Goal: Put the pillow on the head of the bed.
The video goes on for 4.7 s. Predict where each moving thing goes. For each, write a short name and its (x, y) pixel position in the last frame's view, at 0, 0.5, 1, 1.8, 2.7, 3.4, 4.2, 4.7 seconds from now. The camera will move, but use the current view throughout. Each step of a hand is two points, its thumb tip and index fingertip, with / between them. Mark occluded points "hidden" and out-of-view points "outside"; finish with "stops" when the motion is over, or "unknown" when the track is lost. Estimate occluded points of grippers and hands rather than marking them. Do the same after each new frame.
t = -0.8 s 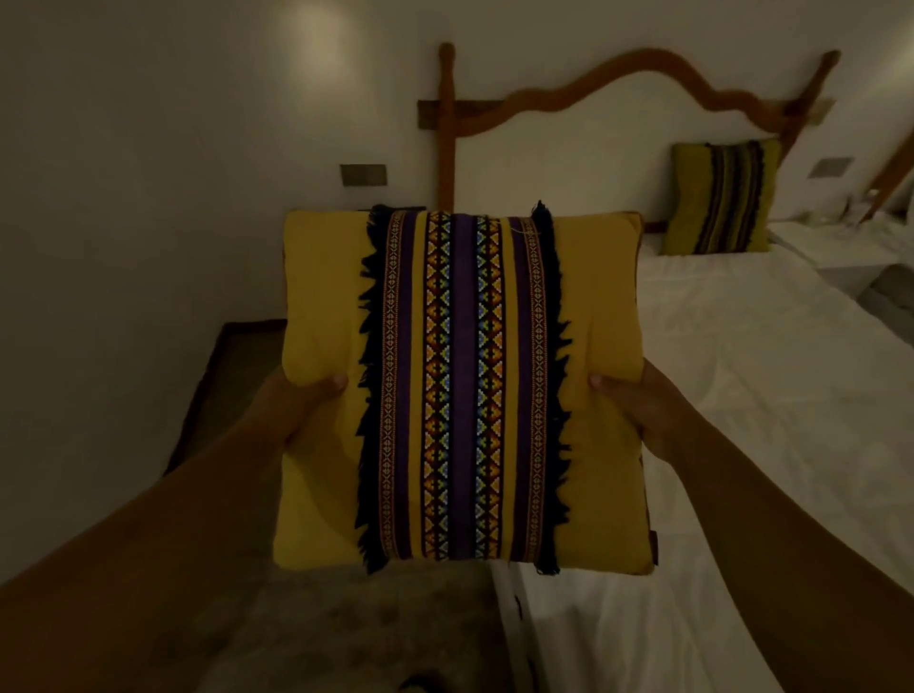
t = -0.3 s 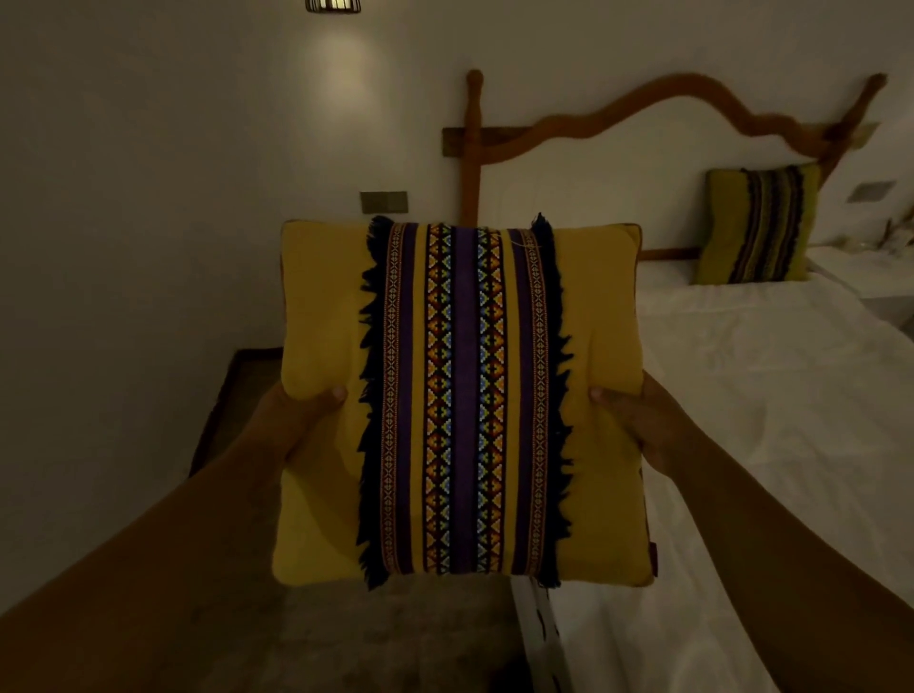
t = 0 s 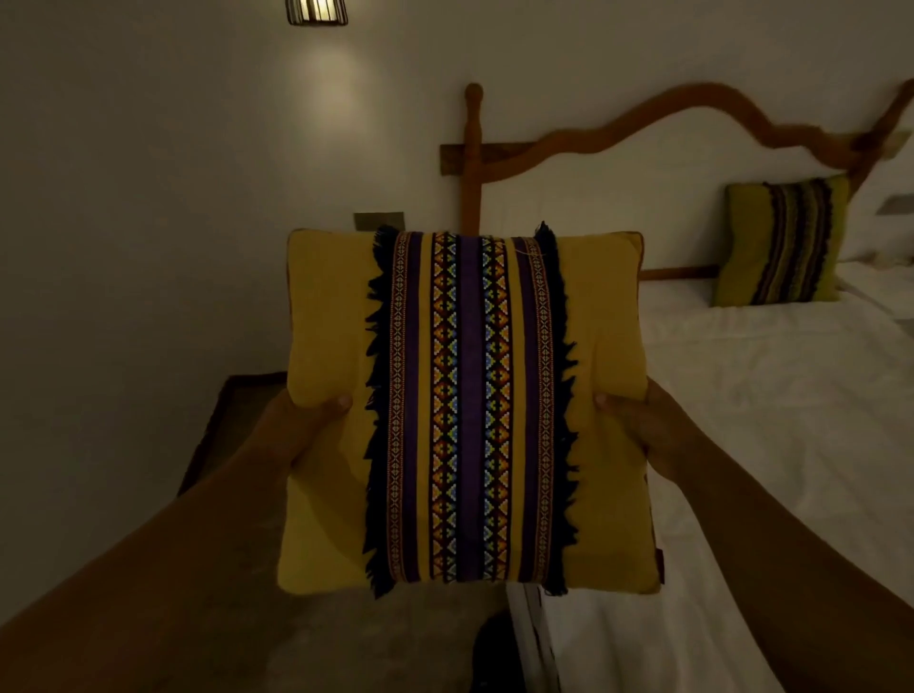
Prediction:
yellow pillow with purple patterned stripe: (470, 409) (501, 294) (537, 268) (569, 237) (611, 235) (615, 250) (609, 254) (609, 254)
left hand: (348, 395)/(333, 380) (410, 283)/(386, 285) (459, 252)/(440, 252) (515, 229)/(509, 231) (565, 240)/(552, 242) (568, 256)/(548, 257) (583, 237)/(573, 237) (591, 233)/(586, 224)
right hand: (595, 395)/(598, 371) (593, 286)/(594, 277) (617, 268)/(622, 261) (620, 241)/(632, 241) (652, 242)/(660, 235) (646, 250)/(656, 249) (637, 239)/(649, 233) (664, 242)/(677, 230)

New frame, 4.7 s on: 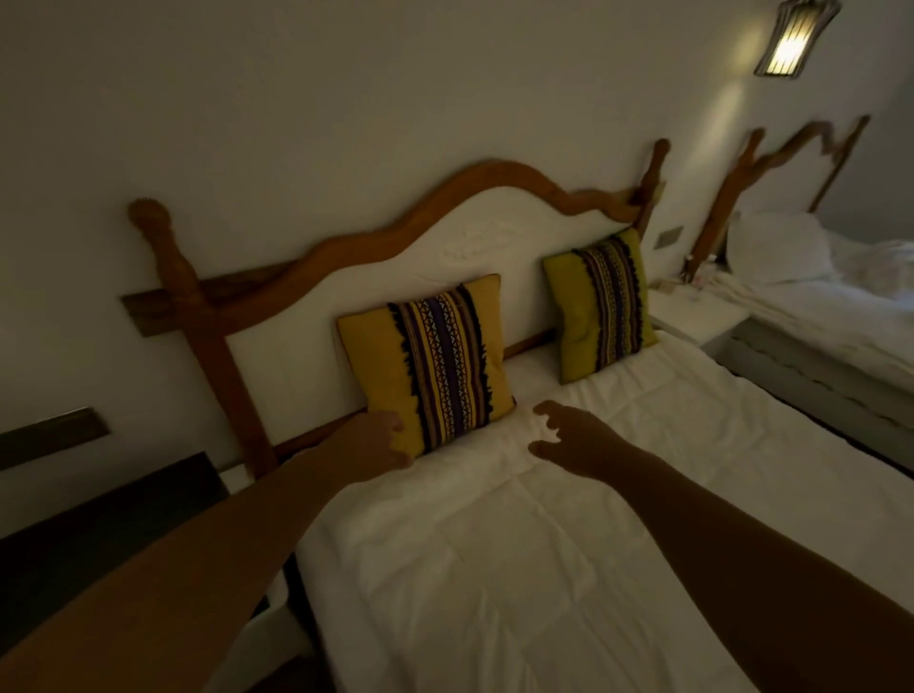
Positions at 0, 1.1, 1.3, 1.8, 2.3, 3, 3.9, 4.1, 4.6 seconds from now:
yellow pillow with purple patterned stripe: (443, 369) (443, 369) (443, 369) (443, 369) (443, 369) (449, 368) (367, 398) (365, 402) (375, 407)
left hand: (415, 459)/(402, 425) (411, 483)/(401, 438) (399, 449)/(389, 416) (376, 401)/(369, 385) (392, 399)/(367, 387) (391, 404)/(371, 395) (303, 432)/(288, 430) (298, 443)/(291, 442) (308, 443)/(300, 449)
right hand: (528, 445)/(535, 408) (545, 486)/(553, 443) (521, 455)/(531, 419) (474, 383)/(492, 373) (485, 362)/(502, 355) (490, 360)/(495, 346) (417, 383)/(427, 370) (413, 382)/(422, 374) (418, 385)/(430, 378)

